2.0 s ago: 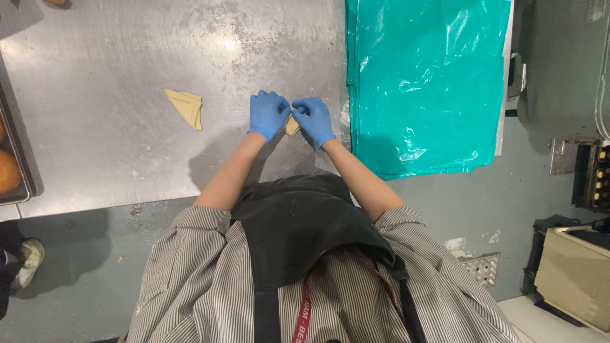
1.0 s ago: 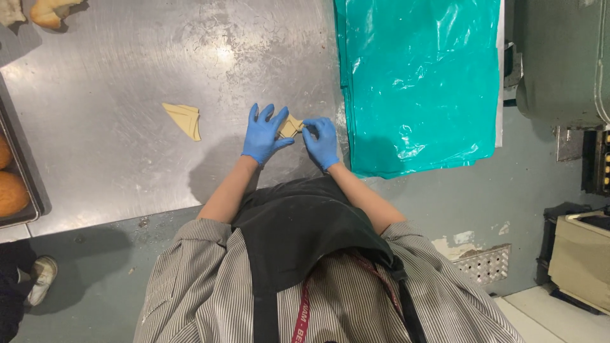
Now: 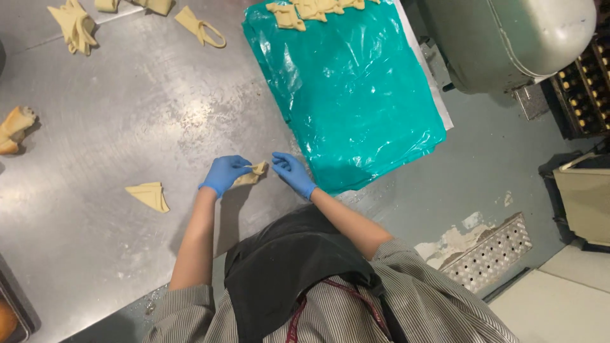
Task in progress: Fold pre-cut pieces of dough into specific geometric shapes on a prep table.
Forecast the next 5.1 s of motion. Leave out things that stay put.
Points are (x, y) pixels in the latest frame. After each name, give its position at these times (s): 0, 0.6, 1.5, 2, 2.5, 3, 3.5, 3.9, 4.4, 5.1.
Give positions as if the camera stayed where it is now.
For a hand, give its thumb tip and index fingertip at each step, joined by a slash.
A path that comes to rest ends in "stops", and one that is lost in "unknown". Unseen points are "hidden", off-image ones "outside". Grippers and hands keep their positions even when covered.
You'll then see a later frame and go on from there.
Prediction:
pale pre-cut dough piece: (249, 175) (309, 32) (286, 29) stops
pale pre-cut dough piece: (150, 195) (150, 195) (150, 195) (152, 175) (157, 176) (158, 181) (215, 152) (247, 155) stops
left hand: (249, 170)/(249, 167) (257, 131)/(249, 123) (254, 143)/(249, 135) (160, 176)/(129, 176) (149, 182)/(134, 182) (126, 201)/(129, 200) (190, 163)/(185, 155) (227, 164)/(222, 160) (230, 150)/(225, 147) (235, 149)/(230, 142)
right hand: (274, 167)/(274, 155) (307, 37)/(306, 31) (295, 49)/(306, 27) (243, 148)/(240, 127) (244, 152)/(240, 132) (245, 152)/(240, 135) (240, 141)/(233, 135) (244, 157)/(240, 143) (237, 147)/(233, 134) (236, 147)/(232, 136)

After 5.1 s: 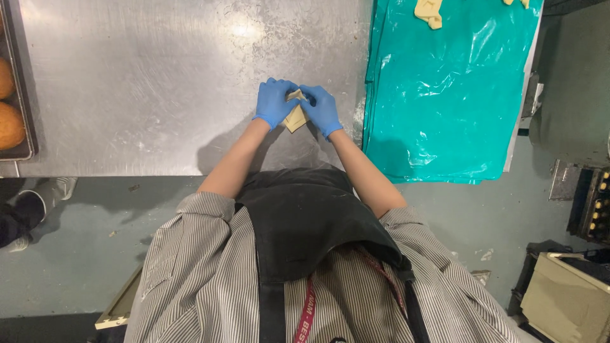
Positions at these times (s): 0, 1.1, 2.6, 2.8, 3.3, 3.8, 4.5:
left hand: (298, 100)/(296, 91) (299, 100)/(295, 94) (295, 132)/(291, 129) (293, 134)/(287, 132) (297, 109)/(297, 102) (300, 103)/(299, 99) (297, 114)/(298, 109)
right hand: (300, 100)/(302, 86) (302, 97)/(303, 81) (298, 132)/(294, 120) (298, 133)/(299, 117) (303, 109)/(307, 105) (305, 101)/(308, 98) (306, 101)/(309, 97)

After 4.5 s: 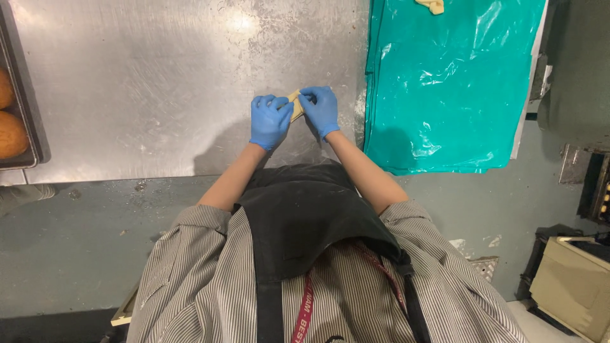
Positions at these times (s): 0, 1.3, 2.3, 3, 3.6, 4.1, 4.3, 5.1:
pale pre-cut dough piece: (295, 106) (294, 113) (297, 115) (297, 113) (322, 108) (442, 32) outside outside
left hand: (290, 110)/(291, 106) (300, 119)/(301, 94) (301, 128)/(299, 96) (292, 103)/(295, 99) (312, 98)/(314, 95) (282, 84)/(274, 73) (286, 88)/(281, 77) (288, 86)/(282, 76)
right hand: (300, 97)/(303, 93) (298, 115)/(299, 104) (302, 138)/(297, 122) (315, 125)/(321, 106) (354, 104)/(324, 99) (445, 28)/(448, 18) outside outside

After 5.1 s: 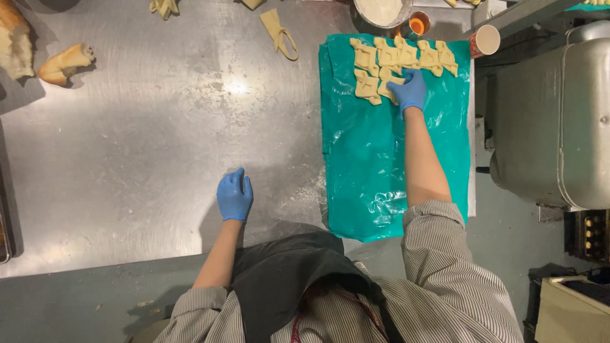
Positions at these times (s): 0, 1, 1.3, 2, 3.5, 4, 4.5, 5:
pale pre-cut dough piece: (391, 86) (393, 101) stops
stack of folded dough triangles: (164, 6) outside outside (176, 173) (180, 159) stops
pale pre-cut dough piece: hidden hidden hidden hidden (158, 172) (153, 179) (264, 192) (263, 195)
left hand: (247, 177)/(242, 169) outside outside (171, 165)/(165, 154) (136, 176)/(146, 172) (154, 182)/(133, 176) (257, 191)/(248, 177) (251, 189)/(246, 180)
right hand: (385, 84)/(403, 72) (259, 144)/(266, 125) (259, 146)/(265, 128) (264, 150)/(269, 136) (270, 204)/(271, 190) (270, 203)/(270, 189) (279, 188)/(269, 181) (271, 192)/(272, 179)

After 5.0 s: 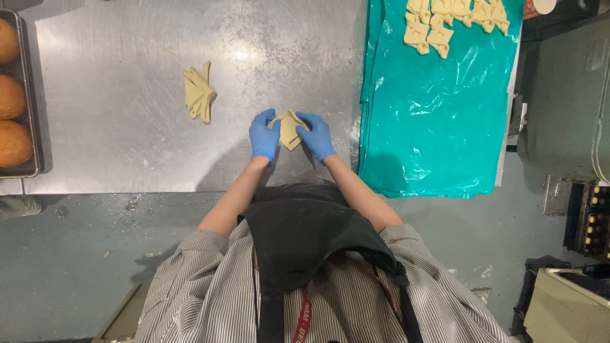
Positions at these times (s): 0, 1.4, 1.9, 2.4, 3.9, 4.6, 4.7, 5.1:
left hand: (276, 121)/(272, 111) (282, 139)/(286, 131) (283, 140)/(284, 131) (290, 142)/(289, 136) (294, 136)/(294, 118) (293, 137)/(296, 115) (293, 139)/(295, 117) (292, 130)/(295, 114)
right hand: (298, 126)/(300, 112) (296, 145)/(290, 137) (295, 148)/(293, 139) (294, 142)/(294, 136) (310, 123)/(313, 123) (300, 142)/(300, 122) (298, 147)/(297, 123) (294, 151)/(294, 129)

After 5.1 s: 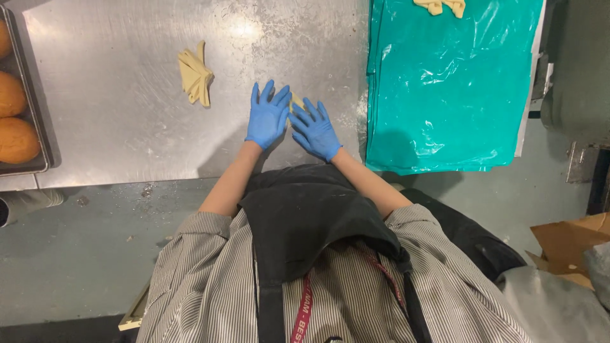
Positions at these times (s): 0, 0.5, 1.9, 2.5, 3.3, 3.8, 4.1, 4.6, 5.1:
pale pre-cut dough piece: (295, 105) (295, 112) outside outside outside stops
pale pre-cut dough piece: hidden hidden hidden hidden hidden hidden hidden (195, 55) (188, 67)
left hand: (288, 112)/(290, 94) (289, 101)/(292, 95) (321, 104)/(315, 110) (320, 110)/(313, 117) (288, 92)/(286, 90) (223, 73)/(212, 57) (219, 69)/(200, 56) (209, 67)/(197, 57) (172, 67)/(173, 66)
right hand: (293, 135)/(291, 111) (309, 132)/(316, 107) outside outside (337, 102)/(335, 90) (323, 108)/(322, 103) stops

